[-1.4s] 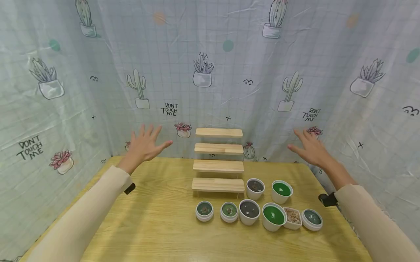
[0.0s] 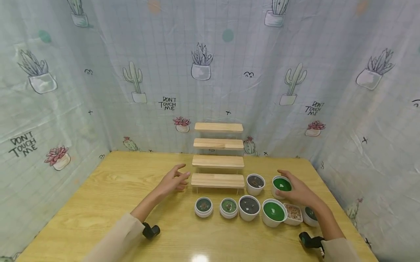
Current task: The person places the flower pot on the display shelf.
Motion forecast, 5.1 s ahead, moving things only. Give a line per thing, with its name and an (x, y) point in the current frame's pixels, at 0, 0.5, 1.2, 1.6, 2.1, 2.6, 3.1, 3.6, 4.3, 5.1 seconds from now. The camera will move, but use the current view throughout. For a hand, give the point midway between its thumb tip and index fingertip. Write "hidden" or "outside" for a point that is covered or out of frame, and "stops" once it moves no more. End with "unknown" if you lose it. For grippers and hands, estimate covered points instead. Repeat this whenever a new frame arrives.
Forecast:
small white pot with green filling: (282, 187) (282, 187) (282, 187) (282, 187) (282, 184) (281, 177) (277, 171) (267, 161) (253, 149) (240, 133)
left hand: (186, 169) (193, 174) (195, 179) stops
right hand: (275, 182) (277, 183) (278, 184) (278, 183) (278, 180) (278, 174) (274, 167) (265, 159) (251, 145) (237, 130)

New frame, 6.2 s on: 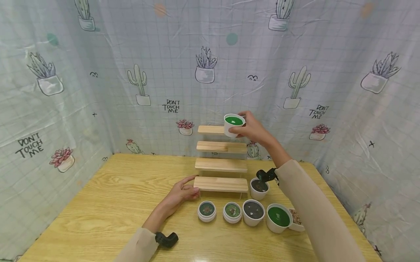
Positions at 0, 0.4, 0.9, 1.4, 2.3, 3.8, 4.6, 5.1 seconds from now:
small white pot with green filling: (234, 124) (227, 123) (222, 122) (216, 120) (213, 121) stops
right hand: (232, 122) (225, 120) (222, 120) (215, 119) (212, 119) (211, 123) (212, 124) (214, 125)

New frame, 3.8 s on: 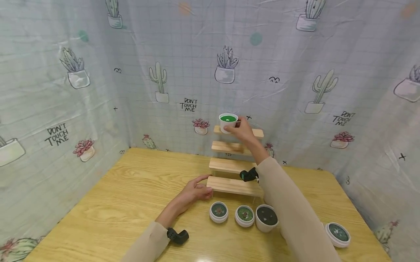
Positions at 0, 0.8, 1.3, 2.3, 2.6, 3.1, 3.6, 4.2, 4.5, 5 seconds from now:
right hand: (228, 123) (229, 125) (231, 125) (267, 152) (278, 169) (281, 175) (281, 179) (281, 181) (280, 183) (277, 186)

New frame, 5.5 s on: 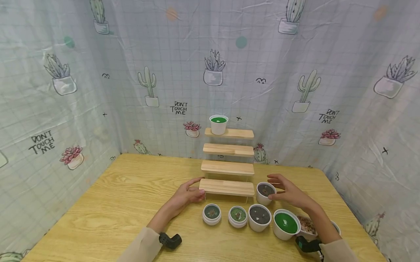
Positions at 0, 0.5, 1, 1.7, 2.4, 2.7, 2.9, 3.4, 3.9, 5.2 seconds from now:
small white pot with dark gray filling: (266, 193) (266, 193) (265, 193) (266, 192) (269, 187) (273, 181) (275, 178) (275, 176) (275, 175) (272, 159)
right hand: (267, 186) (266, 187) (265, 189) (263, 191) (267, 185) (271, 179) (274, 176) (273, 174) (274, 173) (272, 156)

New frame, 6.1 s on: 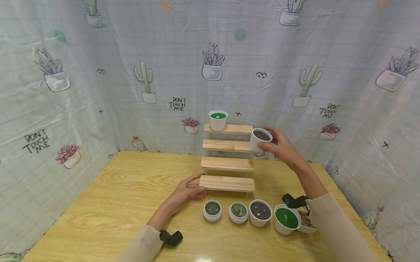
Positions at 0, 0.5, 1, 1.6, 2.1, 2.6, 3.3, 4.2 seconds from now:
small white pot with dark gray filling: (261, 140) (255, 137) (253, 133) (247, 126) (246, 124) (243, 122) stops
right hand: (261, 135) (255, 132) (252, 128) (246, 123) (245, 118) (242, 118) (241, 117) (242, 123)

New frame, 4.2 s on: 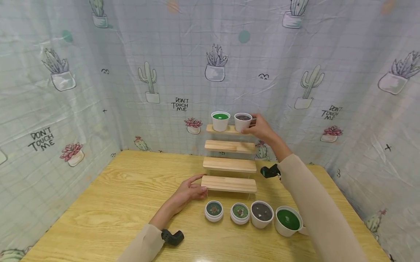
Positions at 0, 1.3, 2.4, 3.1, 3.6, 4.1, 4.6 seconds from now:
right hand: (244, 124) (262, 145) (306, 175) (327, 199) (331, 212) (329, 216) (330, 220)

